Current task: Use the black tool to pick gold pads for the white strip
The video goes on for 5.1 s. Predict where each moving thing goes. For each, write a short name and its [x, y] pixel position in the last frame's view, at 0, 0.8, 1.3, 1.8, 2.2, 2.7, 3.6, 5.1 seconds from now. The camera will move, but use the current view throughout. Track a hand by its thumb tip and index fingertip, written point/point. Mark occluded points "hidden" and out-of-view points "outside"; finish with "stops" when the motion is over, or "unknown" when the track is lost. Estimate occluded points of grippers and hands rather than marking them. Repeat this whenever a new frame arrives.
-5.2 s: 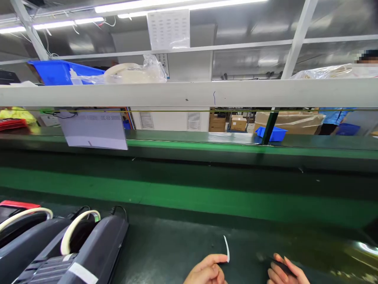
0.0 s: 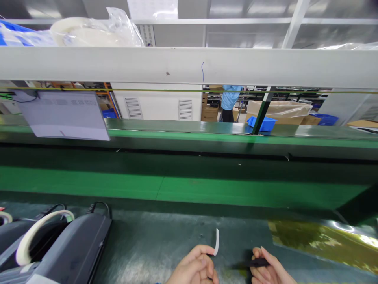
white adhesive strip: [217, 242] [218, 242] [218, 243] [217, 239] [207, 223] [223, 226] [219, 222] [218, 229]
black tweezers: hidden hidden hidden [251, 264] [252, 257] [261, 255] [259, 256] [258, 256]
small gold pad: hidden hidden hidden [228, 273] [238, 264] [242, 262] [240, 264] [240, 265]
left hand: [208, 260]/[212, 255] [209, 259]/[213, 256] [210, 259]/[213, 257] [209, 262]/[213, 251] [213, 265]/[209, 234] [221, 256]/[223, 238] [218, 248]/[216, 234] [210, 248]/[214, 241]

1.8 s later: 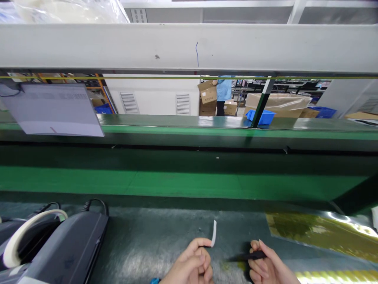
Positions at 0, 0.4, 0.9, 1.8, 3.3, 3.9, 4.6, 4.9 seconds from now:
white adhesive strip: [214, 234] [205, 218] [221, 220] [217, 217] [216, 223] stops
black tweezers: [249, 256] [250, 249] [258, 247] [257, 249] stops
small gold pad: [226, 266] [236, 256] [239, 255] [237, 257] stops
left hand: [207, 256]/[211, 245] [211, 259]/[207, 228] [219, 250]/[220, 232] [216, 243]/[214, 229] [208, 243]/[212, 235] stops
right hand: [262, 241]/[255, 252] [260, 234]/[252, 243] [264, 232]/[253, 243] [265, 234]/[253, 246] stops

